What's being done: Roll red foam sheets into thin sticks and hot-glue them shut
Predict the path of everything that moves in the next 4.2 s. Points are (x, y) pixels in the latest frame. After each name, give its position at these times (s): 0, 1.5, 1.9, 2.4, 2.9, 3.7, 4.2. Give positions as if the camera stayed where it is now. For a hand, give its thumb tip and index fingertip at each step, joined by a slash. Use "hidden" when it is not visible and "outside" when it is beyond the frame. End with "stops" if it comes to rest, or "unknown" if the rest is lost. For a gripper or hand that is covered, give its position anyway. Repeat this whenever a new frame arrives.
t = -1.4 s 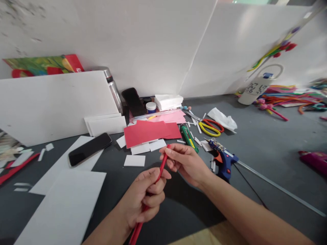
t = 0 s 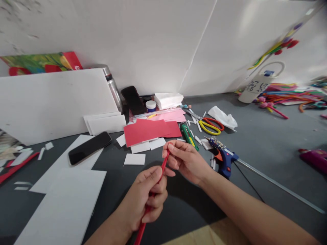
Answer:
rolled red foam stick: (153, 193) (161, 165) (160, 165) (160, 168) (158, 169) (157, 179) (159, 160)
left hand: (162, 168)/(169, 175) (162, 172)/(166, 161) (162, 169)/(167, 175) (161, 167)/(166, 176) (162, 167)/(165, 175) (163, 169)/(168, 177) (154, 167)/(161, 167)
right hand: (169, 145)/(166, 149) (167, 146)/(167, 150) (163, 152)/(162, 154) (164, 151)/(164, 156) (162, 156)/(159, 157) (167, 149)/(163, 147) (176, 139)/(179, 145)

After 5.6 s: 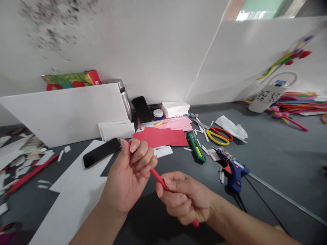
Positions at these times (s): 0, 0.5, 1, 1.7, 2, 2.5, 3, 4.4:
rolled red foam stick: (160, 180) (159, 171) (160, 171) (162, 177) (161, 167) stops
left hand: (126, 139)/(130, 154) (132, 143)/(136, 154) (149, 152)/(149, 153) (144, 155)/(145, 154) (147, 151)/(148, 154) (149, 153)/(151, 152) (154, 155)/(153, 153) (156, 157)/(155, 155)
right hand: (164, 178)/(160, 194) (161, 175)/(160, 182) (163, 172)/(163, 182) (166, 177)/(163, 187) (164, 172)/(163, 173) (163, 170)/(161, 180) (163, 173)/(162, 179) (164, 171)/(163, 186)

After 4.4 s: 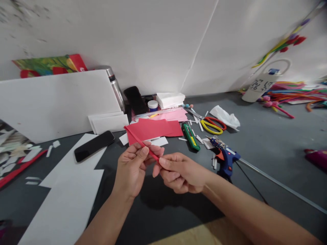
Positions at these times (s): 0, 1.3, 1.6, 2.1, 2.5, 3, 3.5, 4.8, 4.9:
rolled red foam stick: (156, 159) (157, 159) (157, 160) (158, 160) (157, 161) (158, 161) (153, 163) (163, 167) (163, 168)
left hand: (150, 147)/(150, 145) (150, 147)/(149, 146) (149, 148)/(150, 146) (151, 147)/(151, 146) (150, 147)/(150, 146) (150, 147)/(150, 146) (155, 149)/(156, 147) (169, 157)/(169, 162) (169, 159)/(168, 165)
right hand: (159, 159)/(158, 174) (158, 164)/(157, 174) (159, 163)/(156, 177) (159, 165)/(159, 169) (158, 166)/(156, 175) (156, 167)/(157, 175) (158, 162)/(159, 162) (170, 142)/(176, 144) (167, 144)/(175, 148)

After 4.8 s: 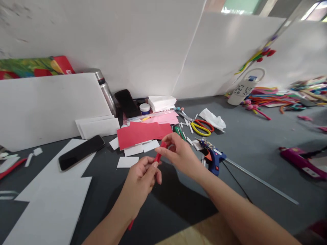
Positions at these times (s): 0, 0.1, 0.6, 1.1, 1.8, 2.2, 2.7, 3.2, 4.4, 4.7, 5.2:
rolled red foam stick: (153, 171) (153, 173) (134, 196) (132, 193) (131, 195) (128, 186) stops
blue hot glue gun: (214, 155) (214, 155) (214, 155) (218, 159) (205, 146) (173, 135) (164, 148) (165, 149) (163, 153) (162, 155) (160, 160)
left hand: (160, 161)/(160, 166) (159, 163)/(159, 168) (150, 172)/(150, 178) (145, 169)/(146, 173) (144, 168)/(144, 169) (136, 162)/(137, 162) (137, 161)/(137, 163) (139, 164)/(140, 161) (135, 163)/(138, 159) stops
right hand: (160, 146)/(166, 147) (156, 148)/(165, 151) (178, 151)/(183, 163) (216, 165)/(225, 173) (207, 161)/(202, 154) (167, 145)/(166, 143) (157, 156)/(158, 165) (157, 159)/(163, 175) (155, 164)/(163, 177) (154, 166)/(162, 177) (153, 171)/(162, 183)

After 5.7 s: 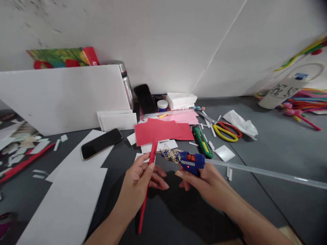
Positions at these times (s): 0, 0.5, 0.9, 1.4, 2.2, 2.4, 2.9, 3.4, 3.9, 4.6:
rolled red foam stick: (147, 185) (149, 185) (151, 188) (164, 202) (171, 198) (175, 202) (157, 167) (157, 164) (175, 143) (173, 145)
blue hot glue gun: (189, 161) (195, 151) (202, 147) (202, 149) (206, 148) (207, 148) (187, 160) (186, 162) (204, 149) (204, 151)
left hand: (155, 162)/(155, 155) (158, 163)/(157, 156) (162, 167)/(162, 166) (179, 181)/(177, 182) (179, 192)/(178, 201) (180, 195)/(182, 205) (159, 161)/(158, 155) (164, 164)/(160, 166) (152, 162)/(163, 167) (156, 165)/(149, 190)
right hand: (177, 171)/(186, 186) (183, 158)/(190, 177) (187, 156)/(190, 161) (184, 162)/(191, 161) (187, 157)/(194, 156) (187, 157)/(194, 157) (170, 178)/(177, 176) (167, 178)/(175, 174) (182, 160)/(190, 160) (183, 162)/(190, 161)

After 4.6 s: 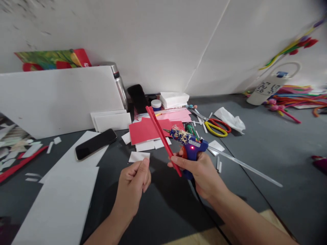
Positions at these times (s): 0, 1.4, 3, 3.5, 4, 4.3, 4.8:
rolled red foam stick: (164, 141) (152, 158) (155, 160) (155, 159) (153, 158) (151, 157) (154, 159)
blue hot glue gun: (192, 145) (186, 151) hidden (184, 151) (183, 153) (181, 155) (183, 151)
left hand: (148, 160)/(142, 184) (156, 165)/(156, 172) (159, 167)/(157, 176) (158, 166)/(157, 174) (156, 164)/(156, 170) (155, 164)/(155, 170) (157, 167)/(156, 174)
right hand: (173, 156)/(181, 155) (174, 157)/(181, 170) unknown

